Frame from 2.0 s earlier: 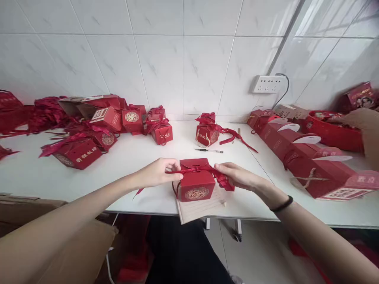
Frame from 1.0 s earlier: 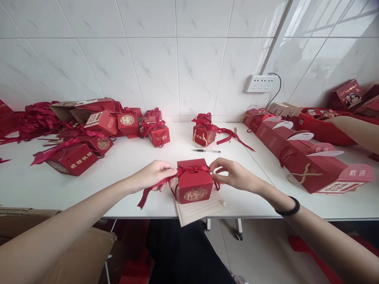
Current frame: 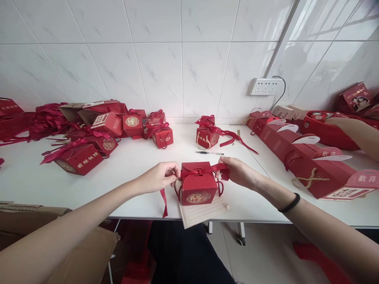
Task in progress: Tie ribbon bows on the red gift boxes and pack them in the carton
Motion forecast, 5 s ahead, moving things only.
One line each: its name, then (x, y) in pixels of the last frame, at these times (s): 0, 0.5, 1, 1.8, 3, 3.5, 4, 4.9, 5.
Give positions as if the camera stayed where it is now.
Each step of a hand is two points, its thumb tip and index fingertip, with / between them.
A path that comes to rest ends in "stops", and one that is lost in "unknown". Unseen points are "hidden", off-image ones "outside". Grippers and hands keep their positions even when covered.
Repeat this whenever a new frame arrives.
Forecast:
left hand: (179, 178)/(178, 179) (185, 176)/(181, 172) (182, 177)/(172, 178) (185, 167)/(189, 174) (192, 170)/(193, 174) (199, 168)/(200, 175) (196, 163)/(199, 170) (183, 174)/(177, 181) (181, 176)/(175, 183)
right hand: (217, 158)/(217, 171) (217, 176)/(221, 180) (221, 176)/(226, 182) (200, 166)/(193, 170) (201, 167)/(204, 166) (200, 167)/(202, 167) (205, 166)/(203, 166) (225, 173)/(214, 177) (226, 174)/(214, 179)

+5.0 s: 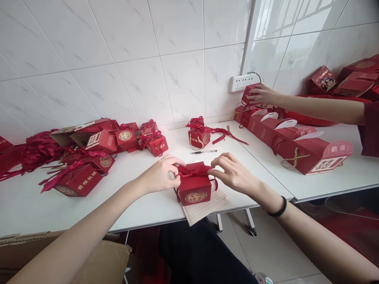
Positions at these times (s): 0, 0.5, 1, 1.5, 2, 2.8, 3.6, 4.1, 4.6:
left hand: (179, 178)/(174, 186) (187, 176)/(174, 184) (183, 181)/(173, 186) (179, 179)/(175, 177) (191, 175)/(194, 176) (190, 176)/(196, 168) (191, 173)/(194, 168) (188, 174)/(180, 181) (187, 179)/(173, 182)
right hand: (217, 168)/(209, 175) (198, 168)/(217, 179) (207, 174)/(218, 179) (184, 171)/(187, 174) (185, 162)/(185, 166) (202, 158)/(207, 161) (194, 174)/(210, 180) (201, 169)/(208, 178) (207, 173)/(215, 180)

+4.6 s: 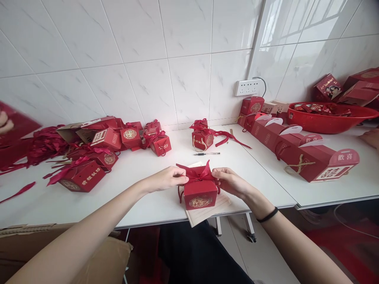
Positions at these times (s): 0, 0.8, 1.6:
red gift box with gold emblem and red cord handles: (200, 190) (202, 188) (202, 182)
left hand: (191, 180)/(177, 181) (208, 187)/(191, 167) (205, 190)/(185, 156)
right hand: (211, 174)/(219, 181) (207, 166)/(208, 164) (222, 171)/(224, 180)

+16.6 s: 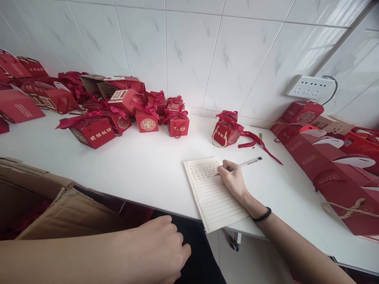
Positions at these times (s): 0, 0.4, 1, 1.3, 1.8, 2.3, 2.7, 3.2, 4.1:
black and clear pen: (239, 166) (261, 164) (233, 174) (233, 174) (233, 174) (233, 174) (233, 174) (233, 174) hidden
red gift box with bow and gold rope handles: (226, 133) (226, 133) (226, 133) (221, 133) (204, 139) (182, 163) (181, 164) (177, 170) (177, 165)
left hand: (175, 272)/(172, 259) (171, 261)/(171, 261) unknown
right hand: (219, 167)/(228, 173) (240, 152)/(242, 151) (232, 147)/(239, 139) (221, 134)/(238, 124) (205, 151)/(225, 126) (188, 180)/(198, 147) (189, 180)/(196, 143) (190, 185)/(191, 147) (200, 154)/(196, 162)

